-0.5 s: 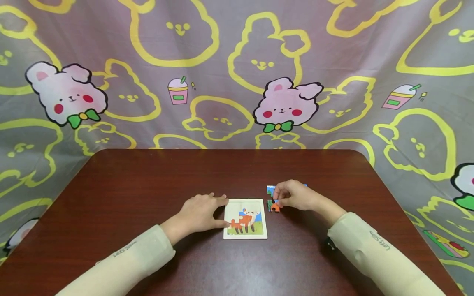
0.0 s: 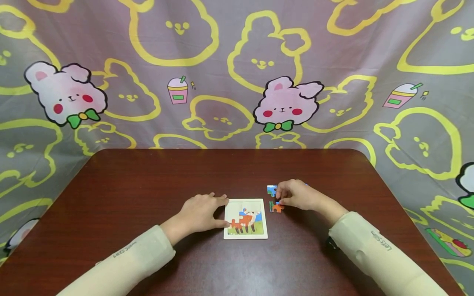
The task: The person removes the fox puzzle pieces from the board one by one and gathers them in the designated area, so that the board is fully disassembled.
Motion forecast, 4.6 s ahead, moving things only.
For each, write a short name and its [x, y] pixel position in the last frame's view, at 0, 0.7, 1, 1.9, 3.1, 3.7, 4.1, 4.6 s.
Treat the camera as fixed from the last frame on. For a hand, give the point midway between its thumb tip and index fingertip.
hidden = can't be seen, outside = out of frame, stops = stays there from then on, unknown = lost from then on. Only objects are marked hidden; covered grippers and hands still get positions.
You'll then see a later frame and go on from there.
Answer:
orange and blue fox body puzzle piece: [245, 218] [245, 218] [245, 218] [246, 216] [245, 216] [247, 212] [253, 210] [267, 207]
right hand: [278, 202] [255, 210] [247, 214] [247, 214] [244, 211] [246, 207] [253, 204] [267, 202]

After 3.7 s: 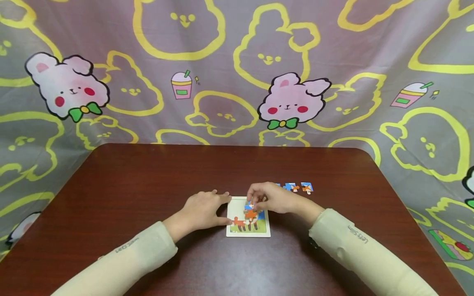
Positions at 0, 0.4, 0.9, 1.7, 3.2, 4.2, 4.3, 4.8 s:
orange and blue fox body puzzle piece: [250, 211] [257, 209] [271, 207] [291, 203] [297, 202] hidden hidden hidden
right hand: [250, 206] [257, 203] [270, 201] [292, 197] [301, 196] [260, 207] [258, 210] [257, 216]

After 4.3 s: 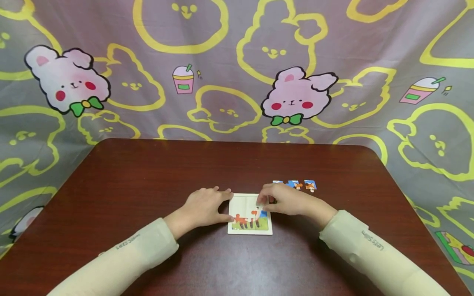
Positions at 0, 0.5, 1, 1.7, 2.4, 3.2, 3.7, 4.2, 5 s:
white and blue fox face puzzle piece: [260, 213] [260, 212] [260, 212] [259, 212] [263, 212] [284, 202] [306, 197] [316, 196] [316, 200]
right hand: [260, 208] [259, 214] [259, 214] [259, 212] [262, 211] [284, 199] [306, 194] [317, 193] [317, 197]

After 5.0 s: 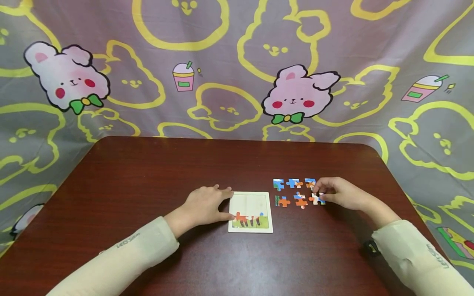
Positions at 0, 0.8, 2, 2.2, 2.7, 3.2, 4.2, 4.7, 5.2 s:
green corner puzzle piece with orange tab: [238, 221] [238, 221] [238, 221] [238, 221] [239, 221] [240, 220] [238, 220] [241, 220] [251, 214]
right hand: [317, 196] [314, 191] [248, 213] [244, 216] [242, 219] [241, 219] [239, 217] [242, 215] [252, 209]

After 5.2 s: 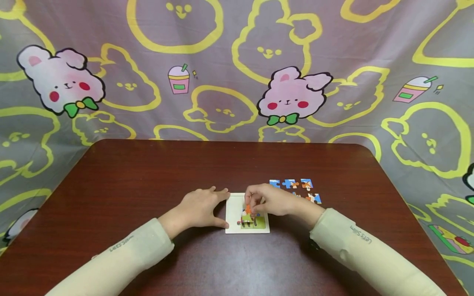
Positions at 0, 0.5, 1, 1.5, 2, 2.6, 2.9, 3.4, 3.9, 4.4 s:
green corner puzzle piece with orange tab: [247, 215] [260, 209] [275, 210] [283, 216] [284, 219] stops
right hand: [249, 210] [262, 204] [276, 205] [283, 211] [284, 214] [288, 211] [283, 209] [261, 213] [248, 219] [248, 223]

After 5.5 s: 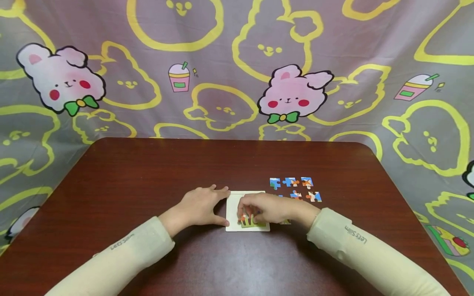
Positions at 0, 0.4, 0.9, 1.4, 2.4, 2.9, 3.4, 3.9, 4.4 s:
green fox legs puzzle piece: [247, 220] [247, 220] [249, 218] [259, 217] [289, 211] [304, 213] [305, 216] stops
right hand: [247, 219] [245, 220] [248, 216] [259, 213] [288, 208] [302, 210] [302, 214] [302, 215] [300, 210]

